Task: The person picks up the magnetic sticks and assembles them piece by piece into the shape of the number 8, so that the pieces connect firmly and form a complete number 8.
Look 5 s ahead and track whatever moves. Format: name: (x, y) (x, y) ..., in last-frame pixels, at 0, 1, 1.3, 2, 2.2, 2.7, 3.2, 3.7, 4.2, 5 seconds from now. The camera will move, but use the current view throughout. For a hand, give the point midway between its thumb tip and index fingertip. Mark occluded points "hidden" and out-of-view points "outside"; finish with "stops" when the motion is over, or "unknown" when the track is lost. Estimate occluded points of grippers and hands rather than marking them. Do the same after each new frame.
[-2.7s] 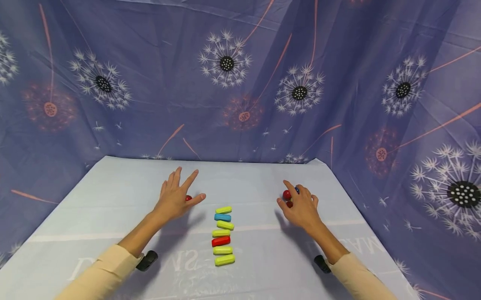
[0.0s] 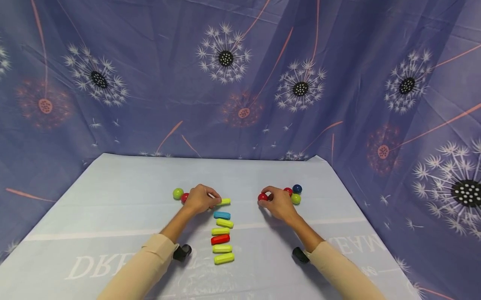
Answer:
yellow-green magnetic stick: (224, 202) (223, 197) (224, 196) (222, 195) (222, 195) (222, 195) (222, 195) (222, 195) (222, 195) (223, 191)
red magnetic ball: (263, 197) (239, 195) (236, 195) (235, 194) (235, 194) (235, 193) (235, 194) (234, 194) (234, 194) (235, 190)
red magnetic ball: (185, 197) (185, 197) (185, 197) (186, 198) (186, 198) (187, 198) (190, 196) (204, 193) (210, 194) (211, 191)
left hand: (219, 203) (218, 197) (219, 197) (208, 192) (198, 190) (189, 199) (191, 198) (206, 195) (211, 196) (209, 190)
right hand: (261, 200) (236, 196) (233, 195) (232, 195) (232, 196) (232, 196) (232, 196) (232, 196) (232, 196) (233, 192)

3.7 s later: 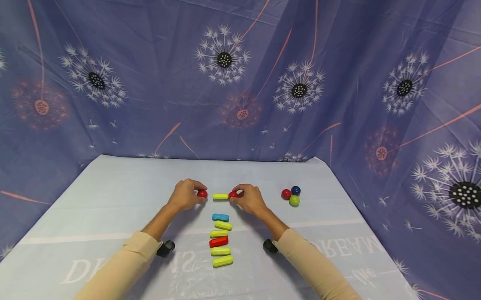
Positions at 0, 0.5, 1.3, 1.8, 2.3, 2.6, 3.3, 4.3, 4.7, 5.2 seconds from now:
blue magnetic stick: (220, 217) (220, 217) (220, 217) (220, 217) (220, 217) (220, 217) (218, 217) (213, 201) stops
right hand: (231, 198) (230, 198) (231, 194) (231, 191) (231, 192) (220, 208) (219, 219) (213, 201) (212, 201) (208, 204)

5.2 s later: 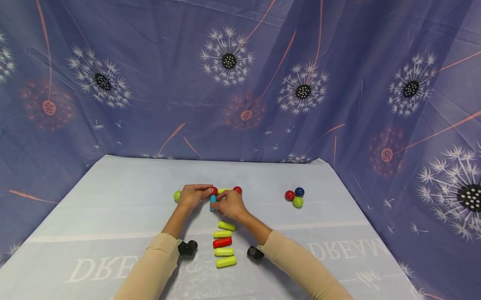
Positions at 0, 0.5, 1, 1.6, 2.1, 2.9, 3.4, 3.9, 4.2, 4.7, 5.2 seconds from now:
green magnetic ball: (177, 196) (177, 196) (177, 196) (177, 196) (177, 196) (177, 196) (177, 196) (177, 196) (180, 197) (181, 198) (196, 208)
left hand: (211, 189) (211, 190) (211, 189) (211, 189) (211, 190) (211, 190) (209, 188) (190, 184) (181, 193) (181, 199) (197, 210)
right hand: (212, 204) (212, 204) (212, 203) (217, 191) (216, 188) (213, 191) stops

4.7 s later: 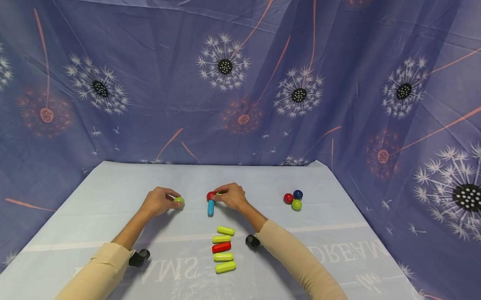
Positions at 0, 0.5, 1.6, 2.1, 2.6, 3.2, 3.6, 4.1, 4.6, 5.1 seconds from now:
green magnetic ball: (179, 203) (193, 212) (210, 218) (212, 215) stops
left hand: (179, 203) (195, 214) (211, 220) (213, 216) stops
right hand: (212, 196) (211, 196) (212, 195) (211, 193) (212, 192) (217, 189) (222, 205) (226, 229) stops

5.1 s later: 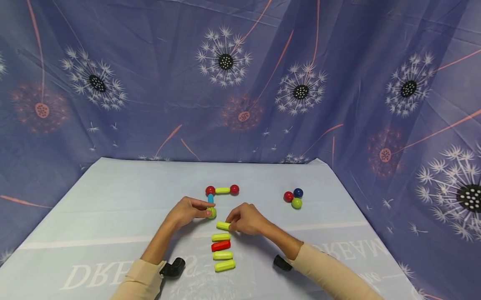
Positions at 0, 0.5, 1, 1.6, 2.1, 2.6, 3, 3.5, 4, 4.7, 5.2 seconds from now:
yellow-green magnetic stick: (224, 226) (226, 217) (225, 214) stops
green magnetic ball: (297, 203) (297, 203) (297, 203) (297, 203) (297, 203) (297, 203) (297, 203) (297, 203) (296, 202) (293, 205) (273, 206)
right hand: (227, 229) (229, 218) (228, 215) (227, 212) (226, 213) (230, 210) (257, 200) (291, 196) (297, 202) (294, 206) (273, 207)

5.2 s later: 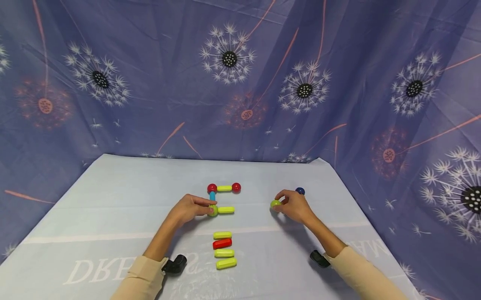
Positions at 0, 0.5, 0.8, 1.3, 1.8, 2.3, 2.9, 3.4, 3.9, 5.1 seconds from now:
green magnetic ball: (275, 205) (255, 206) (248, 209) (241, 209) stops
yellow-green magnetic stick: (222, 235) (222, 235) (222, 235) (222, 235) (222, 235) (222, 235) (222, 235) (222, 235) (220, 235) (234, 200)
right hand: (275, 206) (255, 208) (246, 209) (239, 210) (238, 210) (238, 210) (227, 216) (217, 235) (218, 238) (233, 199)

